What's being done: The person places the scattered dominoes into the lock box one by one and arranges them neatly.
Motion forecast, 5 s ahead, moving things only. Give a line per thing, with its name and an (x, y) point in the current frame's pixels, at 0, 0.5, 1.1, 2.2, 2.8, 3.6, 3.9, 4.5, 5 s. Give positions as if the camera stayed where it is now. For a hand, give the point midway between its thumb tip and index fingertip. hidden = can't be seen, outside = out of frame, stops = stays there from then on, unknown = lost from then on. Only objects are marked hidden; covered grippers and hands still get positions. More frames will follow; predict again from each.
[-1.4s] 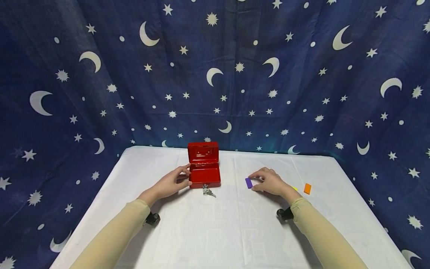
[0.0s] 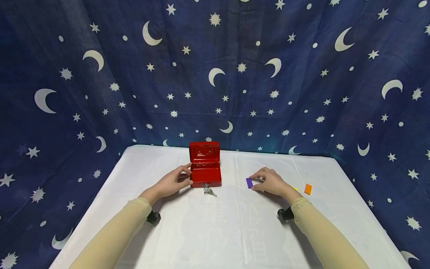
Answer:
purple domino: (249, 183) (247, 180) (227, 172) (201, 170) (196, 173) (195, 176) stops
right hand: (252, 185) (250, 181) (230, 174) (204, 172) (198, 175) stops

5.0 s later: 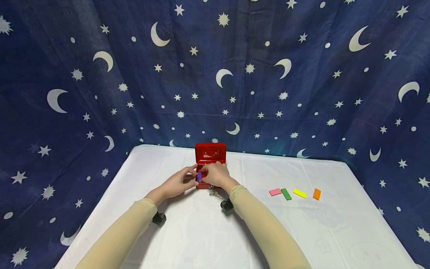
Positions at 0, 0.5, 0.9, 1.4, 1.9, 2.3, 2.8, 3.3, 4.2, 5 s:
right hand: (202, 178) (202, 176) (208, 173) (229, 172) (257, 179) (280, 183) (299, 187) (310, 192) (323, 198) (324, 199)

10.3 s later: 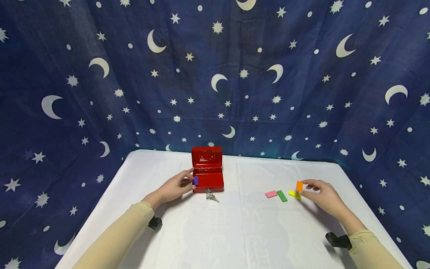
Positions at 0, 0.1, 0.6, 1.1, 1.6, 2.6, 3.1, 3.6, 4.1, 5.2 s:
orange domino: (300, 187) (298, 186) (291, 186) (284, 186) (275, 185) (263, 184) (256, 182) (250, 181) (243, 178) (228, 176)
right hand: (304, 189) (302, 189) (295, 188) (288, 187) (279, 187) (266, 185) (259, 184) (253, 182) (246, 180) (231, 177)

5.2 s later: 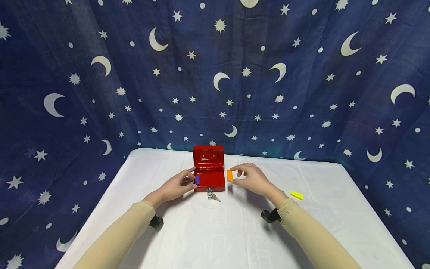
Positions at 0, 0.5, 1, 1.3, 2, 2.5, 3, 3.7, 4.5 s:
orange domino: (230, 176) (222, 174) (215, 176) (213, 175) (205, 175) (202, 176) (202, 178) stops
right hand: (232, 177) (224, 176) (218, 177) (216, 176) (207, 176) (205, 176) (204, 179) stops

